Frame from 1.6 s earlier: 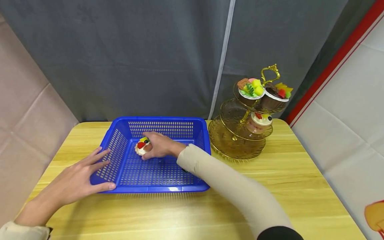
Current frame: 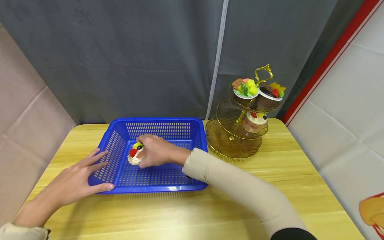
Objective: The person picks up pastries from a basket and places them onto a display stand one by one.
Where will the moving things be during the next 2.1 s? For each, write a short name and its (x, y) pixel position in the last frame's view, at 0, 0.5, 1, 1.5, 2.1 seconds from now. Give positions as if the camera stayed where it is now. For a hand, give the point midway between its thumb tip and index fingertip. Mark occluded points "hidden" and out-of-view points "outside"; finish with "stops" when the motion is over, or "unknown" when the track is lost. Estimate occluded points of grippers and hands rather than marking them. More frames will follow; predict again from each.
cream cupcake with strawberry and fruit topping: (137, 154) (156, 137) (188, 129) (216, 124) (235, 120)
right hand: (137, 155) (154, 138) (186, 128) (216, 123) (237, 119)

